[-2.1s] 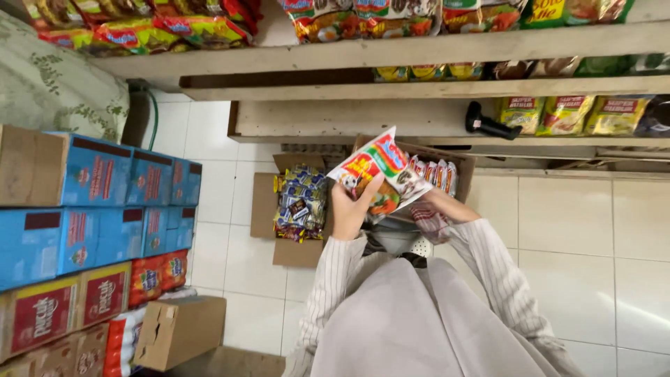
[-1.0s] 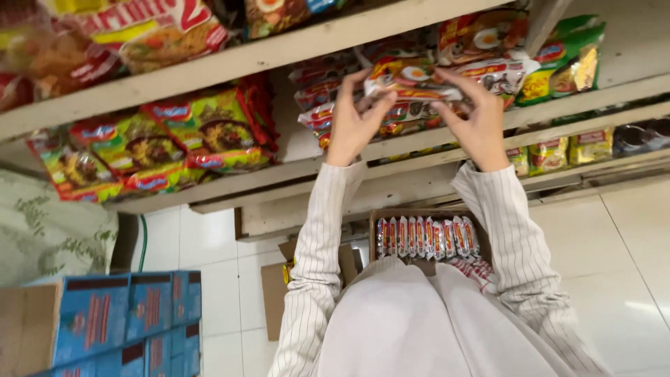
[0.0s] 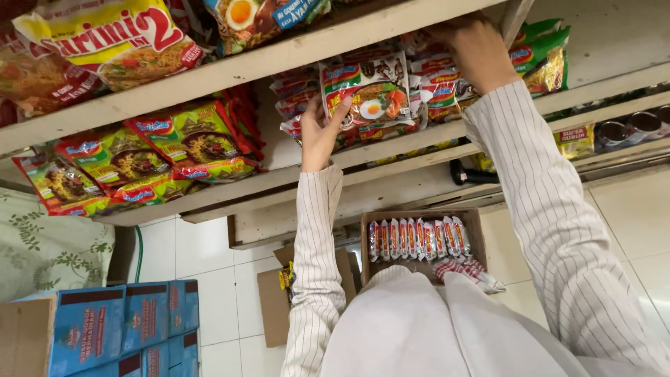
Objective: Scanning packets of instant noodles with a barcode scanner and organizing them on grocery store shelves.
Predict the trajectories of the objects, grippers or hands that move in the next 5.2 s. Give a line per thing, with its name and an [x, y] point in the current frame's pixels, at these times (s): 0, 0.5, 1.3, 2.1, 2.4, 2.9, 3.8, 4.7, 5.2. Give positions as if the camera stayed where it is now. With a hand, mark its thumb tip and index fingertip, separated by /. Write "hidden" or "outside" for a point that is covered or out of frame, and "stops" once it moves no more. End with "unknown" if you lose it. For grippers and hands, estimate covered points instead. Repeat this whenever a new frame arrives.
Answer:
white Indomie Mi Goreng noodle packet: [365, 91] [402, 70] [448, 50] [447, 54] hidden hidden hidden hidden hidden
white Indomie Mi Goreng noodle packet: hidden hidden hidden hidden hidden [468, 240] [469, 241] [414, 299] [400, 293]
red and white checked cloth: [467, 273] [467, 273] [467, 273] [467, 273] [467, 273] [467, 273] [467, 273] [467, 273] [448, 287]
left hand: [345, 101]/[335, 90] [383, 80]/[377, 72] [437, 47]/[405, 31] [422, 57]/[405, 47] unknown
right hand: [453, 41]/[427, 28] [463, 52]/[442, 26] [483, 54]/[474, 23] [476, 73]/[469, 45] unknown

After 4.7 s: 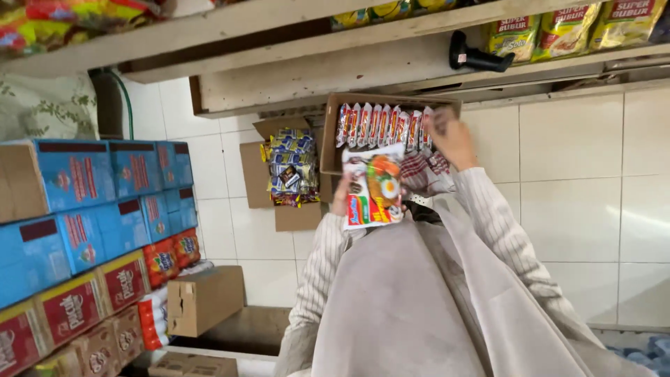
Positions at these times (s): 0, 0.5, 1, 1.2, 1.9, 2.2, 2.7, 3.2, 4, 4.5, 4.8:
white Indomie Mi Goreng noodle packet: [374, 186] [349, 179] [367, 177] [391, 165] [390, 211] [428, 148] [384, 201] [383, 214] [354, 182] [348, 186] [316, 168]
red and white checked cloth: [427, 173] [423, 179] [454, 174] [412, 211] [419, 252] [398, 245] [427, 232] [441, 204] [416, 230] [378, 197] [332, 231]
left hand: [351, 176]/[369, 168] [305, 177]/[328, 155] [311, 176]/[359, 124] [344, 191]/[385, 120] [369, 227]/[400, 140] [373, 204]/[407, 146] [341, 219]/[378, 140] [358, 244]/[373, 149] [342, 204]/[357, 157] [311, 202]/[356, 152] [303, 199]/[331, 138]
right hand: [423, 129]/[435, 119] [425, 184]/[427, 176] [465, 193]/[471, 150] [386, 238]/[385, 197] [413, 250]/[446, 183] [390, 252]/[388, 207] [420, 231]/[429, 194] [429, 209]/[441, 159] [403, 203]/[420, 186] [382, 195]/[383, 144] [329, 255]/[315, 222]

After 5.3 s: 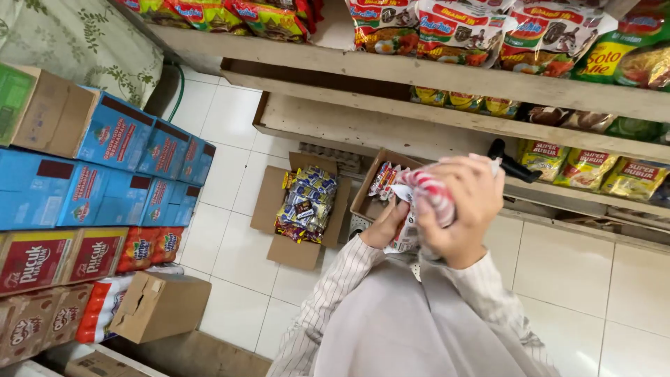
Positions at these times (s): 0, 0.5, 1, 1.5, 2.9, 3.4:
white Indomie Mi Goreng noodle packet: [406, 215] [418, 173] [419, 140] [390, 137] [390, 147] [372, 154]
red and white checked cloth: [434, 197] [486, 170] [455, 173] [487, 215] [489, 229] [464, 228]
left hand: [404, 200]/[422, 176] [396, 162]/[430, 149] [383, 115]/[443, 114] [361, 114]/[399, 108] [366, 129]/[396, 124] [355, 148]/[374, 135]
right hand: [416, 198]/[425, 175] [509, 157]/[496, 133] [430, 178]/[437, 160] [526, 203]/[511, 192] [524, 257]/[539, 258] [459, 245]/[489, 240]

